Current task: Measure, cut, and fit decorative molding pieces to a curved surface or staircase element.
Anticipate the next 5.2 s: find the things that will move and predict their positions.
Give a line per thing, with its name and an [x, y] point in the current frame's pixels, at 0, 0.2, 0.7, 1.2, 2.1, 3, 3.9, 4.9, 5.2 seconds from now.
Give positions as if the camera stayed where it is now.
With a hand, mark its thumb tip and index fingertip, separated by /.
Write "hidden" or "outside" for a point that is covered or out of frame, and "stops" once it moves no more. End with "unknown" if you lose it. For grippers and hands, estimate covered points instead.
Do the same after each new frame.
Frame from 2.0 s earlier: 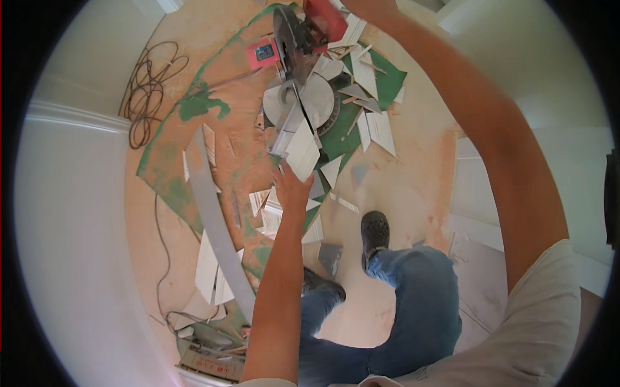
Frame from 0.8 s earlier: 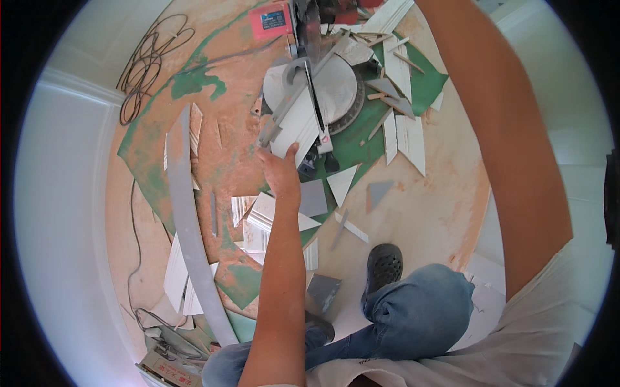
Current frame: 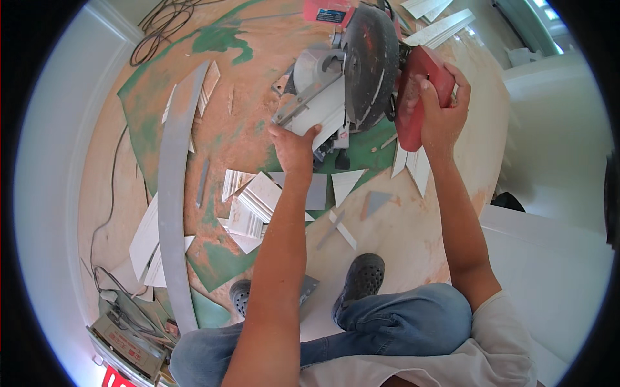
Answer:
miter saw head with red handle: [389, 73] [388, 73] [390, 72] [393, 65] [392, 70] [385, 82] [394, 10] [381, 12] [381, 12]
right hand: [425, 80]/[444, 65] [422, 90]/[442, 74] [425, 82]/[443, 66] [435, 54]/[448, 40] [432, 70]/[447, 55] [414, 109]/[436, 94] outside unknown

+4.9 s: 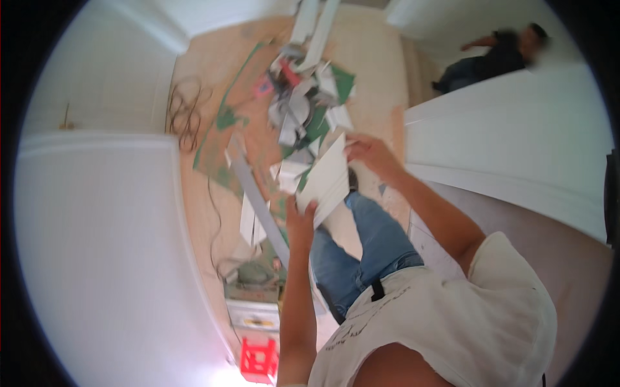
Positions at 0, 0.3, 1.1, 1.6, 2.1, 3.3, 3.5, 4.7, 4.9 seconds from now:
short notched white molding piece: [325, 181] [352, 236] [388, 350] [353, 386] hidden outside outside [469, 325] [471, 319]
left hand: [312, 202]/[295, 195] [333, 250]/[317, 235] [381, 344]/[389, 332] unknown
right hand: [346, 153]/[340, 150] [376, 234]/[372, 234] [391, 360]/[386, 355] outside [331, 385]/outside outside outside [480, 333]/[480, 333] [479, 332]/[479, 332]

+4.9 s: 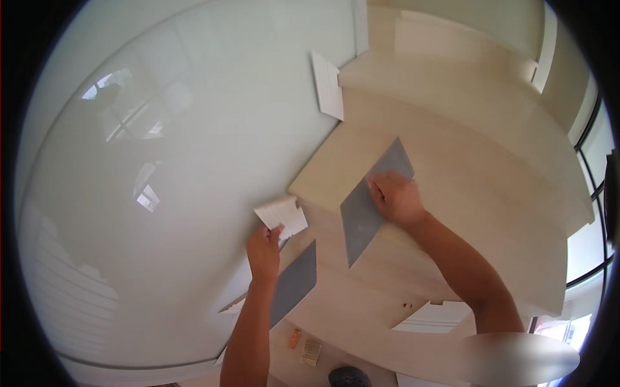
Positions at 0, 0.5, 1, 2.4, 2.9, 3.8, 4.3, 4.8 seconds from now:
short notched white molding piece: [282, 218] [277, 209] [273, 208] [270, 207] [271, 208] [287, 213] [296, 216] [287, 215]
long white molding piece with gray back: [376, 201] [376, 201] [376, 201] [376, 201] [376, 201] [369, 199] [328, 163] [321, 165]
left hand: [278, 227]/[276, 227] [272, 216]/[272, 218] [268, 217]/[270, 217] [265, 221]/[268, 221] [267, 220]/[268, 220] [289, 215]/[284, 213] [297, 212]/[288, 207] [290, 210]/[283, 206]
right hand: [372, 184]/[373, 182] [368, 183]/[371, 184] [368, 184]/[367, 182] [366, 187]/[368, 183] [365, 187]/[367, 182] [383, 216]/[369, 203] [331, 159]/[321, 153] [319, 161]/[318, 158]

